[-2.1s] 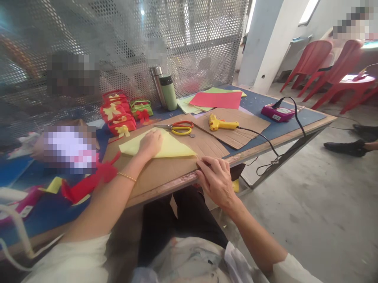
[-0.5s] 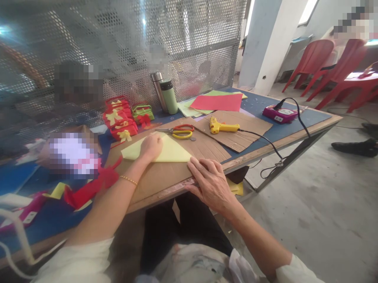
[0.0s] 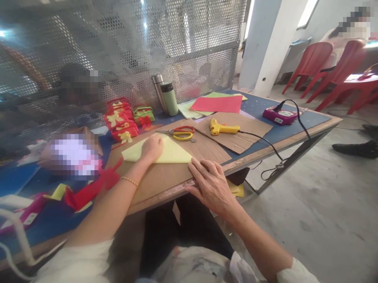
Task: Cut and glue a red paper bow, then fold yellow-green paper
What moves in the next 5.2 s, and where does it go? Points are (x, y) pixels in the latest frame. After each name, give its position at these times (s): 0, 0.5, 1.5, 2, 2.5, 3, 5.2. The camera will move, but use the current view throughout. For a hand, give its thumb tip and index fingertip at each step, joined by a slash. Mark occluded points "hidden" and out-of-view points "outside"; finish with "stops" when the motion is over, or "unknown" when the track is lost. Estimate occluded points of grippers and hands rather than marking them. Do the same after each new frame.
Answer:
right hand: (188, 183)/(187, 165) (187, 183)/(187, 165) (183, 188)/(189, 166) (185, 187)/(187, 167) (186, 186)/(188, 167) (186, 186)/(188, 167) (171, 144)/(177, 139)

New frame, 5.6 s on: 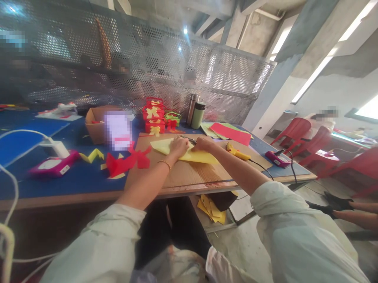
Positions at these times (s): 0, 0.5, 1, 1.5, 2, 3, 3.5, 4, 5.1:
yellow-green paper sheet: (189, 153) (189, 153) (189, 153) (189, 153) (189, 152) (188, 148) (189, 150) (189, 152) (201, 191)
left hand: (186, 145)/(187, 146) (187, 144)/(187, 146) (187, 145)/(187, 146) (187, 145)/(187, 146) (187, 145)/(187, 146) (187, 145)/(187, 146) (187, 146)/(187, 147) (187, 148)/(188, 148) (205, 178)/(205, 180)
right hand: (192, 151)/(195, 146) (197, 152)/(204, 155) (196, 151)/(199, 151) (195, 151)/(198, 152) (195, 148)/(197, 148) (198, 141)/(200, 131) (193, 152)/(193, 147) (194, 153)/(192, 152) (225, 180)/(225, 197)

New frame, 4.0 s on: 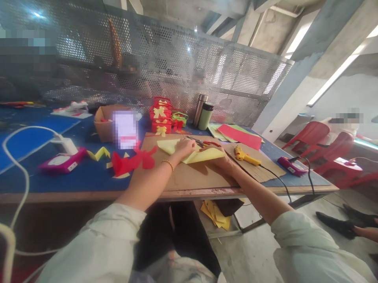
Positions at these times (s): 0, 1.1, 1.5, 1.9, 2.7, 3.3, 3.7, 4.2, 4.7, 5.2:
yellow-green paper sheet: (195, 153) (206, 197) (204, 198) (207, 207) (209, 209) (198, 211) (200, 218) (198, 218) (192, 218) (187, 220)
left hand: (193, 149)/(194, 150) (210, 182)/(211, 185) (211, 183)/(211, 184) (211, 189)/(212, 191) (211, 191)/(210, 195) (183, 228)/(181, 211) (184, 223)/(177, 202) (156, 224)/(155, 239) (154, 224)/(144, 226) (142, 223)/(143, 211)
right hand: (200, 156)/(198, 154) (234, 187)/(232, 205) (223, 195)/(224, 205) (222, 203)/(230, 216) (223, 196)/(221, 204) (223, 207)/(218, 212) (226, 215)/(222, 220) (227, 217)/(225, 217) (225, 213)/(217, 214) (222, 216)/(218, 202)

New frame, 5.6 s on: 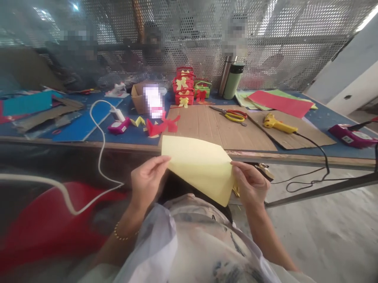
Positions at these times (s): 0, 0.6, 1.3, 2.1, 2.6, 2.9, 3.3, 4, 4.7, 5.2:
yellow-green paper sheet: (200, 166) (200, 162) (201, 168) (204, 171) (229, 87) (212, 104) (208, 129) stops
left hand: (167, 163)/(170, 159) (169, 163)/(170, 158) (170, 163)/(172, 159) (173, 166)/(176, 165) (179, 68)/(179, 73) (186, 103)/(183, 108) (183, 131)/(182, 135) (183, 132)/(184, 136) (173, 134)/(185, 128) (171, 140)/(183, 136)
right hand: (233, 167)/(231, 165) (234, 166)/(236, 161) (236, 171)/(229, 168) (236, 175)/(233, 172) (275, 67)/(263, 78) (242, 110)/(238, 113) (227, 140)/(223, 143) (231, 141)/(223, 143) (222, 147)/(215, 145) (224, 149)/(213, 144)

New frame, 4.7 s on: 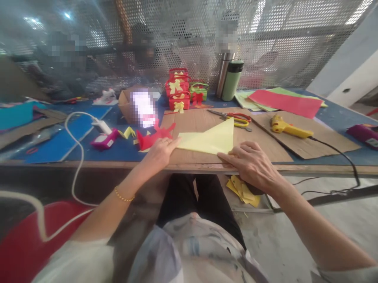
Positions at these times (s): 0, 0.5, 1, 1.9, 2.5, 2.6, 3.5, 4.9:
left hand: (169, 147)/(182, 139) (167, 153)/(180, 148) (173, 153)/(183, 145) (180, 157)/(187, 152) (191, 157)/(209, 149) (192, 157)/(209, 149) (193, 155)/(210, 150) (176, 157)/(181, 150)
right hand: (228, 161)/(219, 157) (230, 163)/(217, 156) (229, 162)/(217, 156) (229, 162)/(218, 155) (229, 160)/(222, 155) (234, 159)/(226, 158) (234, 158)/(228, 160) (228, 163)/(220, 159)

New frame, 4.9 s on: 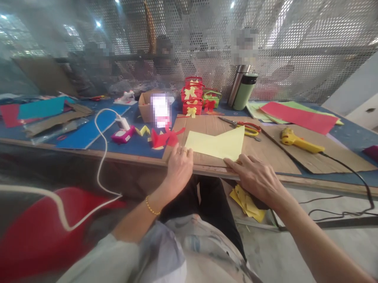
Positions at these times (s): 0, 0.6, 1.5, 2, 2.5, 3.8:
left hand: (186, 155)/(190, 150) (190, 156)/(200, 152) (217, 153)/(208, 151) (223, 154)/(211, 151) (219, 152)/(210, 149) (218, 151)/(217, 143)
right hand: (235, 167)/(227, 163) (234, 167)/(226, 162) (234, 166)/(226, 162) (236, 166)/(228, 163) (241, 166)/(236, 169) (248, 126)/(248, 124)

